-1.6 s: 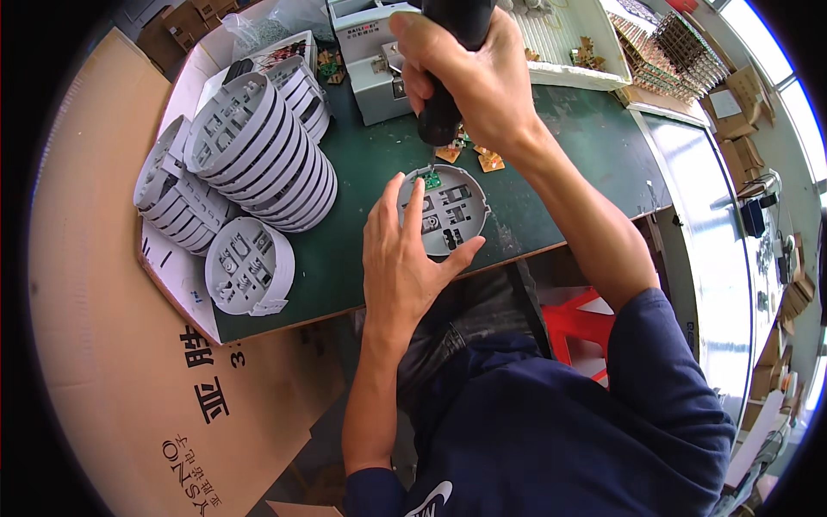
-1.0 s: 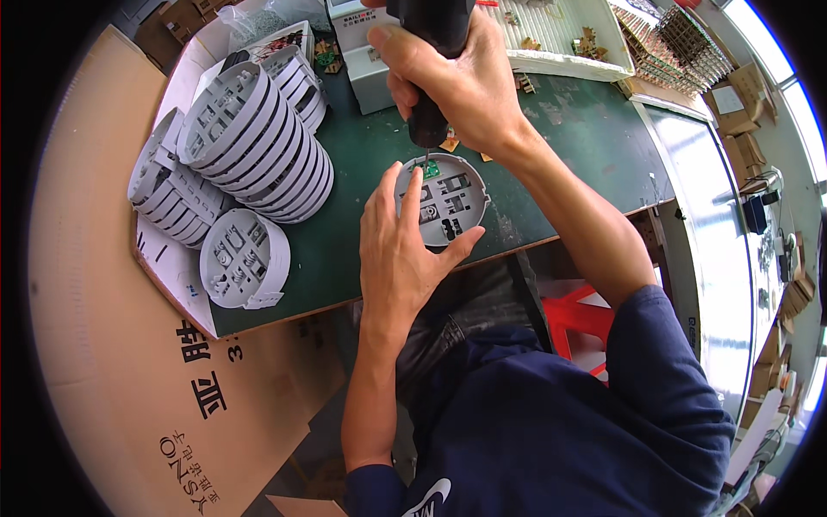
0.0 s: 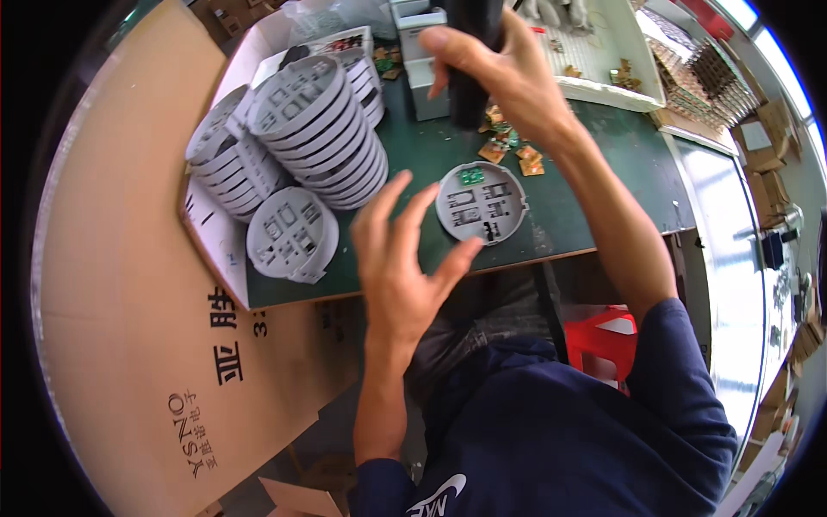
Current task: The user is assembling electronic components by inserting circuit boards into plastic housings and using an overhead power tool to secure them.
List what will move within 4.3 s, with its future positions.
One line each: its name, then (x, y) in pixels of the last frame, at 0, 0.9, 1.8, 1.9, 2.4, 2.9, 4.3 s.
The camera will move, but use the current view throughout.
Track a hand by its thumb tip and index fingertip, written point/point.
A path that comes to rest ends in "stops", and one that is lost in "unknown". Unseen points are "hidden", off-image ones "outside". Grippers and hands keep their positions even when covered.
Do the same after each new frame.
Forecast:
black electric screwdriver: (472, 58) (435, 24) stops
round gray plastic housing: (481, 203) (713, 204) (728, 256) stops
round gray plastic housing: (289, 233) (428, 233) (447, 203) (444, 205) (458, 212) (441, 187) (460, 199)
small green and tan circuit board: (531, 165) (531, 165) (533, 156) (536, 160) (556, 167) (556, 170) (536, 194)
left hand: (465, 240)/(423, 187) (446, 266)/(408, 194) (466, 246)/(440, 158) (469, 245)/(432, 159) (461, 267)/(473, 166) (373, 160)/(453, 144) (502, 212)/(496, 195)
right hand: (424, 32)/(443, 36) (729, 205)/(720, 196) (525, 169)/(544, 151) (532, 171)/(546, 151) (560, 168)/(557, 157) (560, 179)/(553, 158) (527, 216)/(518, 177)

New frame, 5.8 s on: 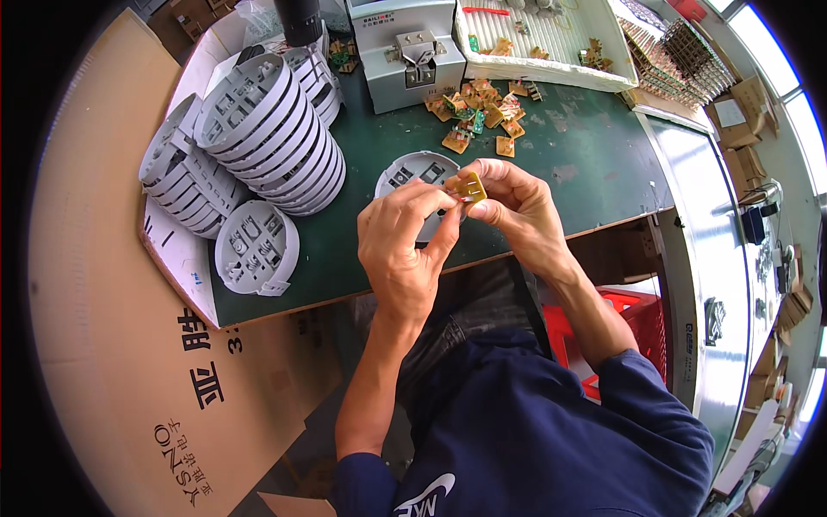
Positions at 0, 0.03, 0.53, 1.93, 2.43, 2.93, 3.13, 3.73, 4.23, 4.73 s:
round gray plastic housing: (419, 195) (419, 195) (419, 195) (424, 197) (423, 198) (423, 211) (425, 213) (423, 219) stops
small green and tan circuit board: (469, 189) (469, 188) (459, 196) (406, 171) (406, 171) (411, 180) (415, 180) (416, 179) (424, 183) (425, 184)
left hand: (454, 210)/(446, 200) (454, 210)/(444, 199) (438, 208)/(432, 197) (442, 237)/(394, 165) (441, 235)/(392, 170) (435, 259)/(383, 149) (437, 261)/(381, 150) (430, 234)/(390, 165) (418, 204)/(411, 192) (419, 205)/(410, 195)
right hand: (468, 211)/(460, 172) (468, 211)/(460, 172) (461, 218)/(446, 181) (428, 177)/(416, 163) (432, 184)/(420, 171) (444, 183)/(410, 183) (446, 178)/(410, 184) (445, 186)/(407, 173) (435, 210)/(410, 166) (430, 205)/(411, 168)

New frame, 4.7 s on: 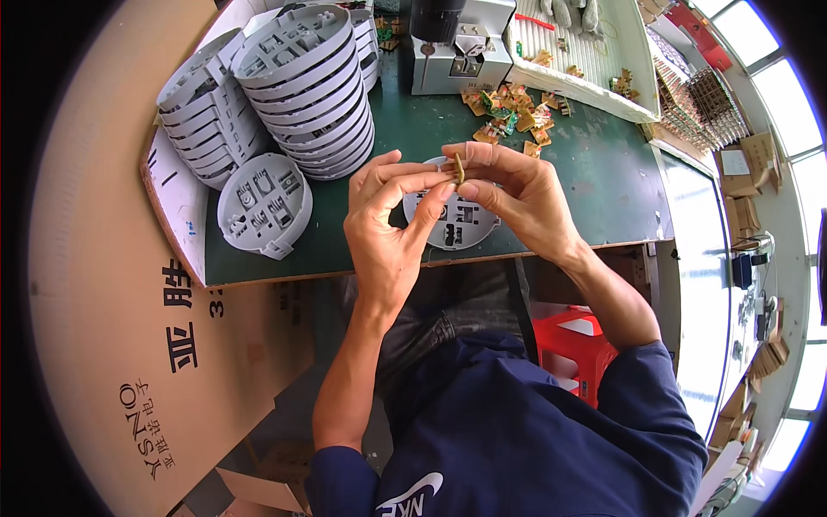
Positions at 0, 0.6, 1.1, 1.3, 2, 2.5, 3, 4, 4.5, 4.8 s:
black electric screwdriver: (435, 19) (435, 19) (435, 19) (435, 19) (435, 19) (435, 19) (435, 19) (509, 47) (510, 75) (501, 75)
left hand: (448, 190)/(441, 178) (487, 239)/(429, 164) (492, 232)/(438, 169) (491, 229)/(442, 170) (490, 230)/(439, 171) (494, 227)/(441, 170) (489, 232)/(440, 168) (489, 231)/(437, 166) unknown
right hand: (460, 192)/(445, 153) (470, 175)/(464, 147) (466, 179)/(456, 153) (467, 178)/(457, 150) (471, 179)/(471, 166) (478, 183)/(467, 167) outside outside (475, 23)/outside (463, 34)/(457, 29)

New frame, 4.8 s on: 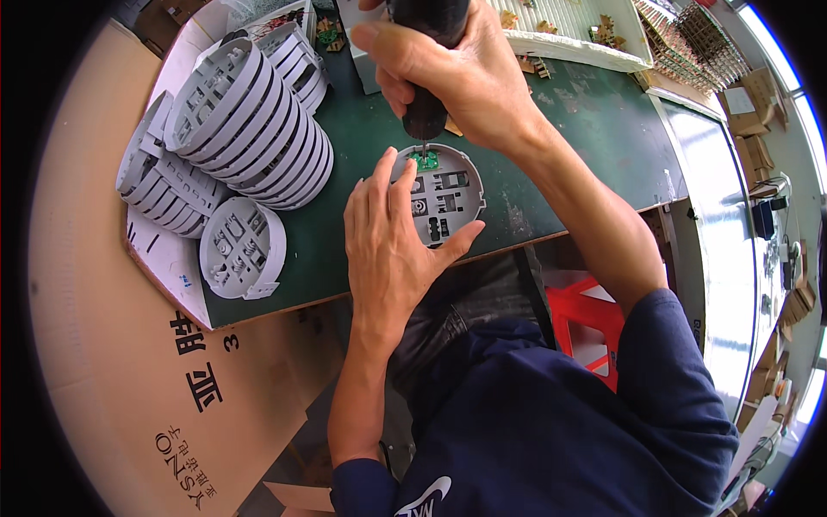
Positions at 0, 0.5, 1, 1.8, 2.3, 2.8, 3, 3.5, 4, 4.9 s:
black electric screwdriver: (428, 58) (416, 57) (315, 10) stops
round gray plastic housing: (434, 195) (433, 194) (424, 195) (719, 209) (736, 350) stops
round gray plastic housing: (240, 247) (240, 247) (240, 247) (396, 201) (411, 193) (434, 193) (436, 186) (388, 200) (427, 209) (427, 187)
small green and tan circuit board: (509, 126) (509, 126) (509, 126) (509, 126) (509, 126) (519, 137) (524, 138) (519, 149) (544, 155) (487, 195)
left hand: (475, 223)/(408, 164) (474, 220)/(405, 162) (297, 248)/(222, 232) (438, 226)/(380, 169) (452, 252)/(401, 131) (440, 248)/(415, 137) (457, 242)/(429, 139) (288, 195)/(394, 150) (455, 236)/(422, 170) (462, 201)/(457, 188)
right hand: (357, 29)/(363, 20) (339, 42)/(358, 37) (388, 121)/(388, 51) (733, 207)/(728, 205) (518, 147)/(520, 111) (515, 144)/(515, 121) (519, 149)/(512, 133) (527, 154)/(515, 129) (543, 169)/(529, 139) (484, 213)/(470, 178)

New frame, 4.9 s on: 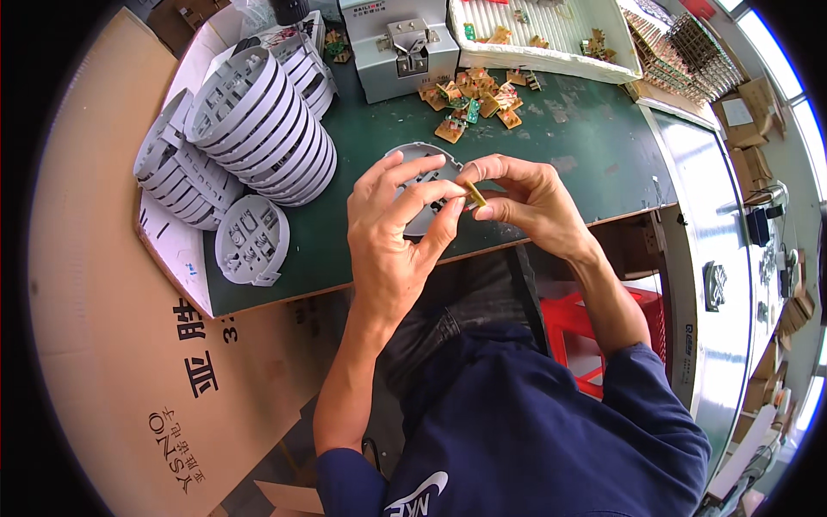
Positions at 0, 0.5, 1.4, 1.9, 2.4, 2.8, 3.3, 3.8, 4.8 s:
black electric screwdriver: (289, 12) (289, 12) (289, 12) (289, 12) (405, 0) (409, 0) (407, 3) (402, 57) (376, 64)
small green and tan circuit board: (474, 195) (442, 147) (401, 162) stops
left hand: (453, 202)/(448, 190) (460, 235)/(371, 154) (447, 231)/(395, 165) (448, 226)/(391, 166) unknown
right hand: (474, 214)/(460, 181) (454, 159)/(445, 125) (423, 170)/(406, 155) outside outside outside outside (335, 37)/(348, 21) (313, 76)/(339, 61)

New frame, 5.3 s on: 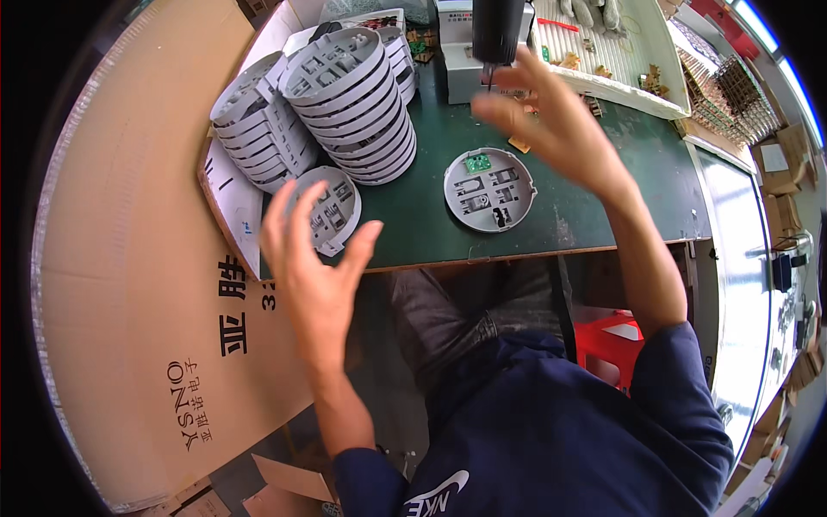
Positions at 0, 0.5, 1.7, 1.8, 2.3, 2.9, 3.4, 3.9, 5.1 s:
round gray plastic housing: (488, 190) (598, 167) (741, 270) stops
round gray plastic housing: (323, 209) (313, 207) (485, 194) (485, 194) (471, 190) (449, 200) (424, 231) outside (324, 515)
small green and tan circuit board: hidden hidden (583, 141) (587, 143) (578, 160) (569, 179) (554, 157) (555, 164) (556, 173)
left hand: (374, 225)/(319, 188) (342, 221)/(293, 191) (509, 245)/(460, 142) (496, 257)/(478, 141) (415, 171)/(480, 158) (372, 179)/(462, 158) (357, 232)/(444, 197) outside/(292, 509) (399, 271)/(316, 197)
right hand: (480, 111)/(499, 59) (615, 175)/(617, 151) (571, 150)/(575, 131) (577, 152)/(578, 128) (569, 175)/(568, 152) (573, 190)/(571, 164) (564, 174)/(559, 150) (573, 166)/(567, 147) (560, 190)/(558, 166)

